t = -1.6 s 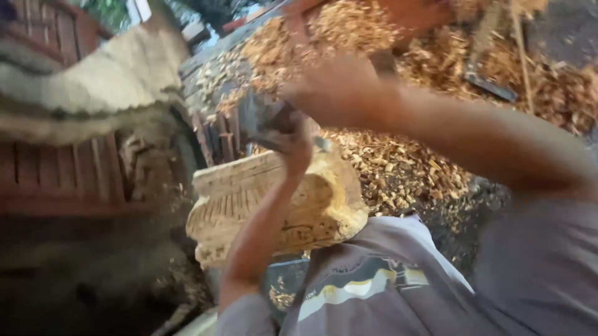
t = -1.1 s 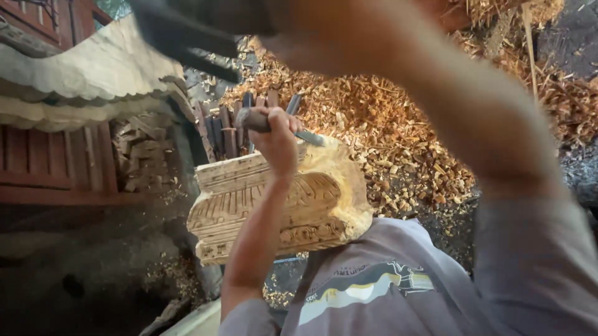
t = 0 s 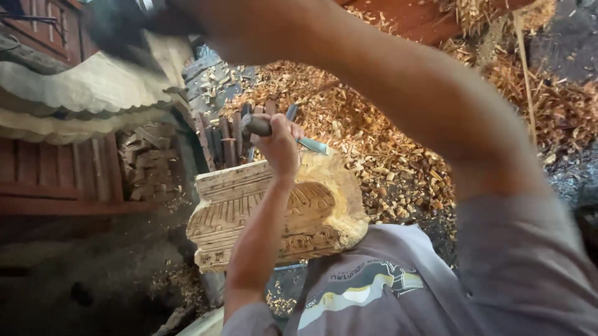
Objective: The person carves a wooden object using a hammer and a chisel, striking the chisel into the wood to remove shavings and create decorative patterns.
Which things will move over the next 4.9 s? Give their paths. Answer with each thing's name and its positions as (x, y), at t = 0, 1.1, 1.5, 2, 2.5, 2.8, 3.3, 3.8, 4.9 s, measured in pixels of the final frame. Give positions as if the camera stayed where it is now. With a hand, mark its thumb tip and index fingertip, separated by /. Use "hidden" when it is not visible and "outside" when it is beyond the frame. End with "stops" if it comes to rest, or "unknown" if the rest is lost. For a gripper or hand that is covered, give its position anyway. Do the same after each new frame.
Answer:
claw hammer with dark handle: (149, 23) (287, 69) (224, 85) (225, 85) (188, 38) (237, 80) (175, 24) (279, 78) (378, 160)
chisel with blue ferrule: (285, 133) (263, 130) (269, 124) (273, 122) (272, 125) (273, 123) (280, 128) (295, 117) (233, 192)
left hand: (282, 116)/(276, 120) (270, 114)/(264, 116) (278, 108)/(276, 117) (275, 112)/(269, 112) (273, 114)/(266, 115) (276, 111)/(270, 114) (282, 111)/(278, 118) (303, 104)/(300, 106) (251, 189)/(240, 187)
right hand: (206, 41)/(205, 31) (311, 72)/(308, 61) (242, 60)/(236, 57) (236, 58)/(239, 55) (233, 44)/(236, 43) (250, 70)/(254, 69) (223, 36)/(220, 37) (311, 80)/(304, 82) (361, 158)/(361, 142)

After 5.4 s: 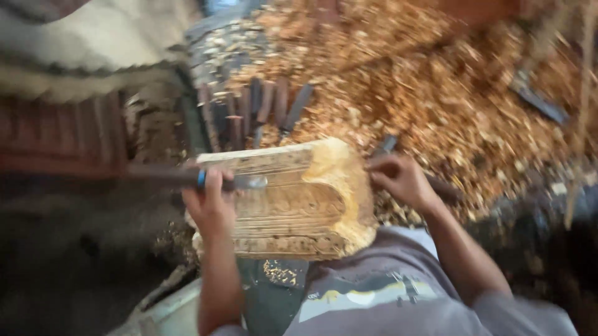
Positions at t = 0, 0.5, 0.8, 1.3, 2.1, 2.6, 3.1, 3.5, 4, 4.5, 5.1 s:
claw hammer with dark handle: (406, 168) (406, 168) (406, 168) (406, 168) (406, 168) (406, 168) (406, 168) (406, 168) (406, 168) (406, 168) (400, 157)
chisel with blue ferrule: (196, 178) (259, 91) (269, 98) stops
chisel with brown wooden handle: hidden hidden hidden hidden (232, 89) (289, 93) (280, 90) (264, 105) (256, 110) (231, 72) (284, 136)
left hand: (218, 169)/(209, 164) (267, 99)/(261, 100) (266, 77)/(264, 78) (248, 118)/(239, 110) (236, 75)/(211, 64) (301, 83)/(287, 64) (287, 75)/(284, 66) (267, 91)/(264, 86) (268, 126)/(263, 123) (237, 93)/(238, 87) (295, 137)/(289, 130)
right hand: (372, 174)/(369, 166) (376, 167)/(371, 164) (379, 163)/(376, 164) (390, 161)/(388, 161) (389, 162)/(386, 161) (386, 160)/(382, 160) (386, 159)/(382, 156) (386, 160)/(382, 158) (370, 165)/(367, 164) (372, 167)/(370, 167) (408, 179)/(417, 167)

